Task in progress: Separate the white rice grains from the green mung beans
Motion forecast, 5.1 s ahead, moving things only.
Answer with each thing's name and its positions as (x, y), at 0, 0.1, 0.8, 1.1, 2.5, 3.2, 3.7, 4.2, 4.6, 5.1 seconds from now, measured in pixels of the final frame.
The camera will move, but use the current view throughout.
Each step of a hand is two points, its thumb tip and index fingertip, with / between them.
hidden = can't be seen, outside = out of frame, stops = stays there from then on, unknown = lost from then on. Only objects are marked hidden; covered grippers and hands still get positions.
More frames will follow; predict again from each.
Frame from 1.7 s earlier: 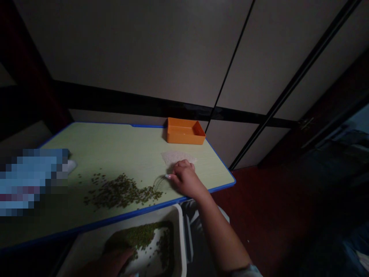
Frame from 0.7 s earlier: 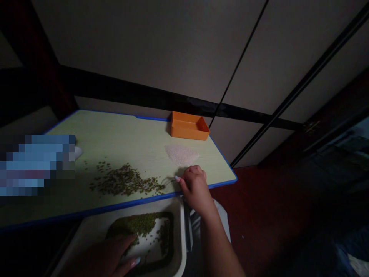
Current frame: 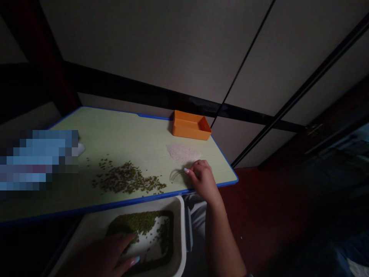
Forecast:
clear plastic spoon: (178, 174) (177, 175) (169, 180) (174, 179) (168, 180) (167, 179) (165, 180) (160, 184) (160, 181) (157, 180)
right hand: (187, 170)/(187, 176) (186, 171)/(186, 177) (178, 177)/(181, 183) (182, 176)/(185, 183) (175, 177)/(179, 184) (174, 177)/(178, 184) (171, 177)/(175, 184) (167, 180)/(172, 187) (168, 178)/(172, 184) (164, 177)/(167, 183)

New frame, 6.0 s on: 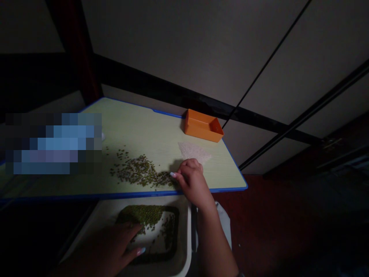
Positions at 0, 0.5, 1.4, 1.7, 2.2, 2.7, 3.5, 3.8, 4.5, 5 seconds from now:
clear plastic spoon: (165, 177) (176, 174) (178, 178) (183, 178) (181, 178) (188, 174) (185, 177) (181, 178) (178, 177) (181, 179)
right hand: (172, 175)/(175, 180) (183, 172)/(185, 179) (186, 174)/(189, 182) (193, 175)/(195, 183) (189, 176)/(191, 184) (198, 172)/(199, 180) (192, 174)/(195, 181) (188, 176)/(192, 183) (186, 175)/(190, 182) (187, 177)/(191, 185)

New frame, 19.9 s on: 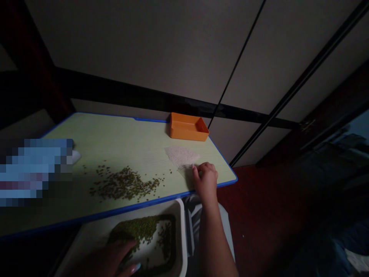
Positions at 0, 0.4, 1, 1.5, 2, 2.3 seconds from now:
clear plastic spoon: (186, 168) (179, 167) (165, 164) (157, 176) (168, 174) (174, 180)
right hand: (194, 167)/(193, 174) (187, 166)/(187, 171) (172, 161)/(174, 165) (165, 172)/(167, 178) (179, 171)/(179, 178) (184, 175)/(185, 182)

